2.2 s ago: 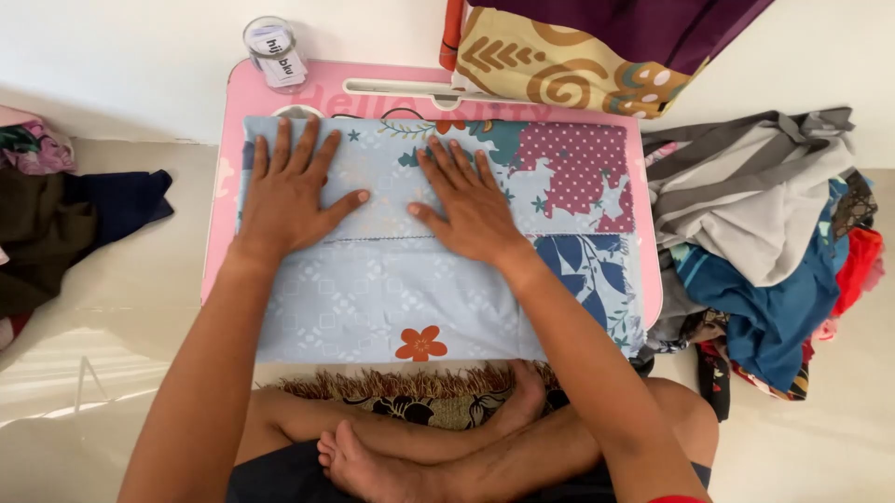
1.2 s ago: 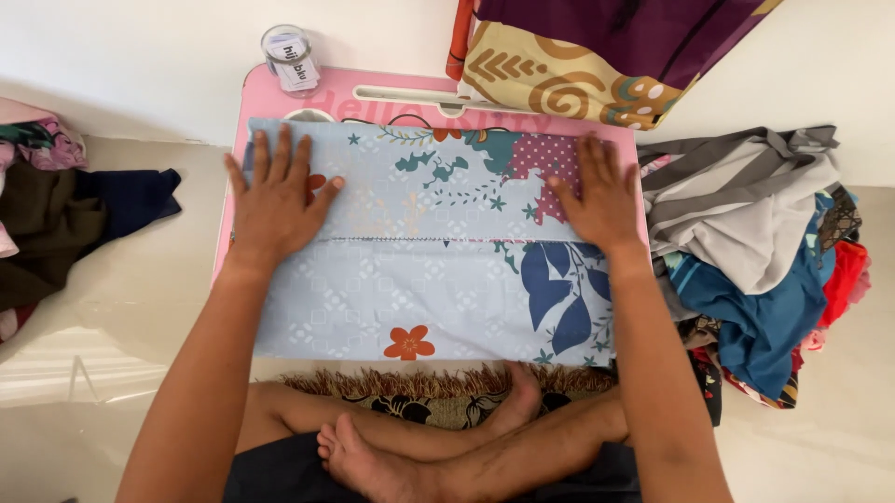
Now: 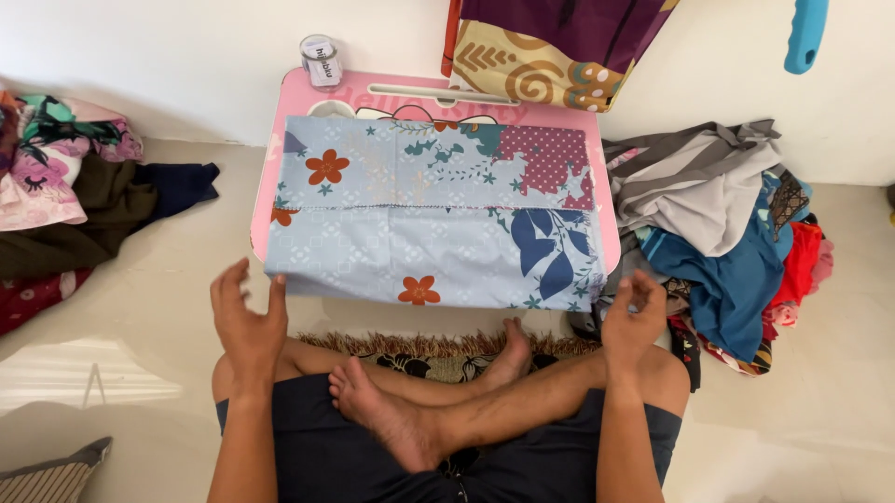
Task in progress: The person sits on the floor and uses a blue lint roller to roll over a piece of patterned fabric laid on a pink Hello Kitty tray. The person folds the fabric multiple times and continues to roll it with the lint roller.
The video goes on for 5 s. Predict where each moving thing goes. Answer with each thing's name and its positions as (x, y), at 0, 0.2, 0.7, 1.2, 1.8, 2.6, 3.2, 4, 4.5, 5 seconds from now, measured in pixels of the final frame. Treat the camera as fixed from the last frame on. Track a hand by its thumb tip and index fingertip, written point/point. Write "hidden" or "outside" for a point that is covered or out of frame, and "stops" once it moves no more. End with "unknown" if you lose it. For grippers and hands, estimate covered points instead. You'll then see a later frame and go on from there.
blue lint roller: (807, 25) (807, 25) (807, 25) (807, 25) (807, 25) outside (504, 117) (507, 151) (323, 136) (532, 150)
left hand: (284, 277)/(247, 259) (354, 230)/(324, 193) (381, 228)/(350, 192) (368, 223)/(336, 188) (358, 227)/(331, 191) (349, 239)/(315, 197) (361, 230)/(325, 191) (354, 222)/(310, 181) (347, 209)/(286, 170) (351, 217)/(292, 178)
right hand: (629, 282)/(637, 270) (507, 240)/(517, 217) (576, 266)/(603, 242) (539, 234)/(564, 202) (544, 245)/(567, 211) (807, 25)/(838, 11) (528, 133)/(529, 114) (533, 157)/(528, 138) (349, 142)/(342, 123) (554, 155)/(553, 137)

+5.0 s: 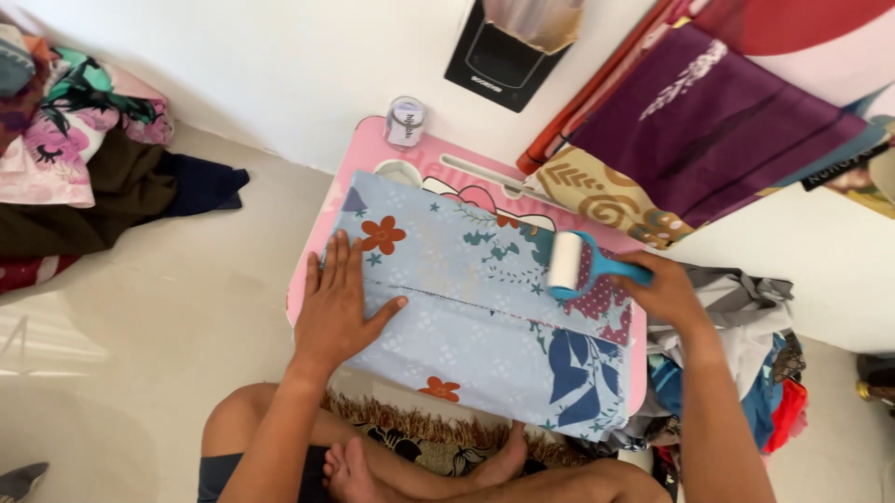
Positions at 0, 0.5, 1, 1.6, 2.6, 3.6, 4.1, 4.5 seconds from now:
blue lint roller: (592, 267) (535, 260) (416, 228) (623, 299) (607, 274) (414, 240) (611, 359) (633, 334)
left hand: (407, 301)/(355, 242) (391, 284)/(344, 231) (365, 258)/(331, 223) (366, 261)/(333, 230) (366, 266)/(353, 233) (339, 246)/(337, 226) (337, 258)/(334, 230) (348, 262)/(335, 234)
right hand: (614, 282)/(616, 262) (556, 278)/(559, 257) (443, 246)/(441, 224) (650, 311)/(647, 297) (625, 289)/(624, 269) (442, 255)/(437, 231) (631, 386)/(633, 363) (642, 357)/(646, 335)

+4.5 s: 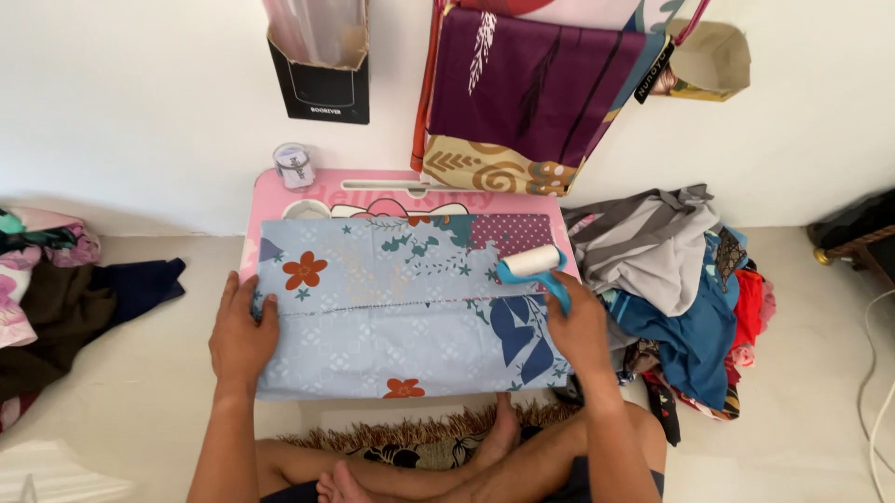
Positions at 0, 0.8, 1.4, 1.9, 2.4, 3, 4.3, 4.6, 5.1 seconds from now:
blue lint roller: (540, 275) (507, 287) (457, 270) (419, 242) (411, 296) (367, 269) (270, 241) (278, 273) (324, 268)
left hand: (271, 301)/(255, 282) (269, 303)/(251, 284) (268, 300)/(254, 282) (273, 299)/(255, 276) (263, 299)/(266, 281) (257, 298)/(260, 278) (231, 278)/(233, 265) (224, 282)/(234, 263) (262, 288)/(261, 277)
right hand: (553, 292)/(552, 272) (516, 308)/(521, 288) (467, 293)/(477, 274) (420, 267)/(430, 249) (415, 325)/(424, 304) (377, 293)/(388, 274) (276, 264)/(287, 245) (282, 300)/(295, 278) (355, 265)/(338, 260)

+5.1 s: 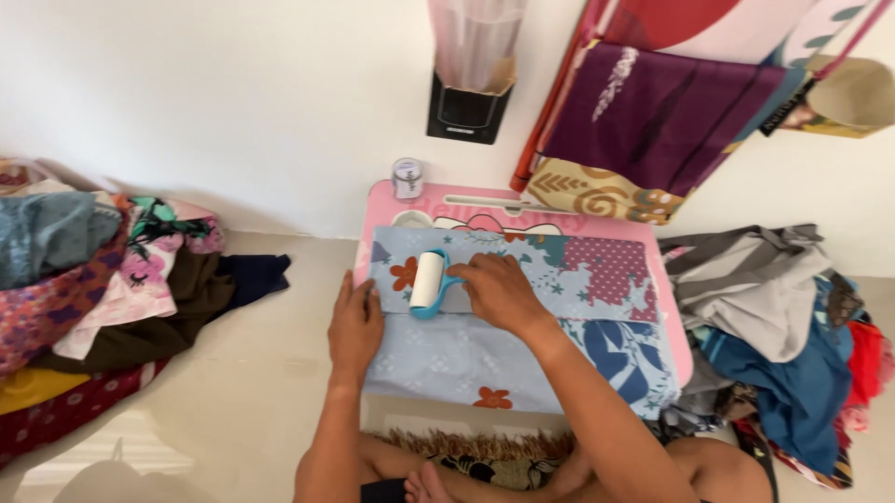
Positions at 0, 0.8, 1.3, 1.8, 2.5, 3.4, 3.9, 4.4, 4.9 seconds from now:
light blue floral patterned fabric: (515, 319) (515, 319) (515, 319) (515, 319) (505, 333) (531, 361) (540, 369) (512, 312) (508, 312)
blue lint roller: (443, 281) (629, 320) (870, 167) (855, 138) (862, 160) stops
left hand: (376, 294)/(372, 284) (365, 315)/(363, 297) (351, 313)/(351, 296) (369, 307)/(359, 286) (380, 405)/(376, 402) (360, 455)/(369, 443) (368, 457)/(373, 441) (378, 269)/(371, 272) (380, 260)/(370, 264)
right hand: (468, 280)/(451, 274) (667, 341)/(658, 319) (884, 207)/outside (864, 170)/outside (659, 417)/(673, 391) (693, 478)/(695, 437) (725, 473)/(713, 454) (642, 295)/(646, 290) (645, 288)/(649, 298)

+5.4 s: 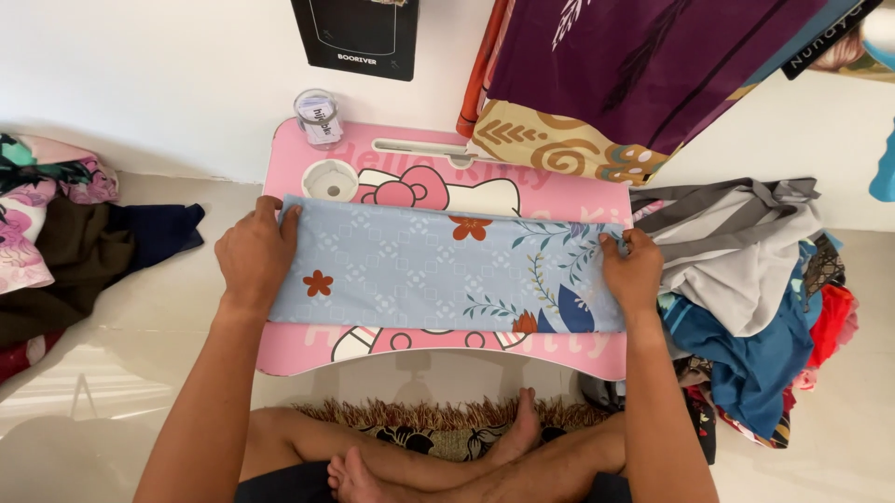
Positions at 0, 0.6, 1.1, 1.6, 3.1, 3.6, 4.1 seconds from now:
left hand: (293, 208)/(274, 212) (340, 276)/(305, 238) (346, 283)/(297, 236) (435, 273)/(424, 229) (313, 275)/(286, 238) (310, 284)/(277, 239) (307, 285)/(277, 240)
right hand: (606, 235)/(618, 242) (558, 275)/(585, 241) (552, 282)/(590, 240) (474, 280)/(484, 233) (567, 260)/(594, 223) (578, 264)/(605, 224) outside

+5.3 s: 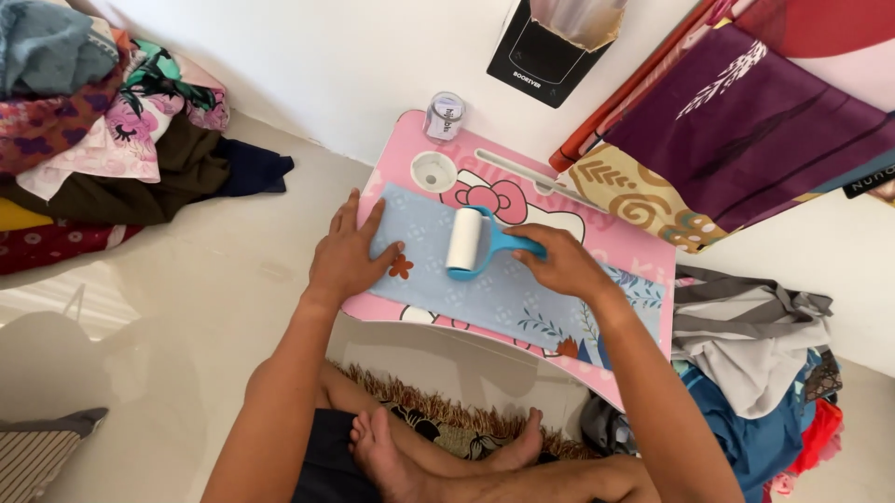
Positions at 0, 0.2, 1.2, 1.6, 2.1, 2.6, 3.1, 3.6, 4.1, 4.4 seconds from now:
blue lint roller: (489, 242) (547, 257) (458, 239) (502, 241) (667, 315) (504, 277) (488, 273) (669, 335) (499, 281) (411, 248)
left hand: (400, 246)/(380, 205) (401, 247)/(380, 207) (381, 233)/(382, 208) (378, 235)/(390, 211) (378, 237)/(389, 218) (379, 241)/(389, 218) (374, 237)/(388, 218) (374, 238)/(386, 218) (376, 212)/(385, 213) (362, 198)/(385, 206)
right hand: (519, 256)/(508, 237) (575, 268)/(565, 252) (480, 254)/(472, 231) (523, 258)/(515, 235) (690, 330)/(687, 309) (525, 290)/(518, 265) (509, 287)/(501, 263) (690, 356)/(692, 331) (519, 295)/(513, 277) (433, 262)/(426, 241)

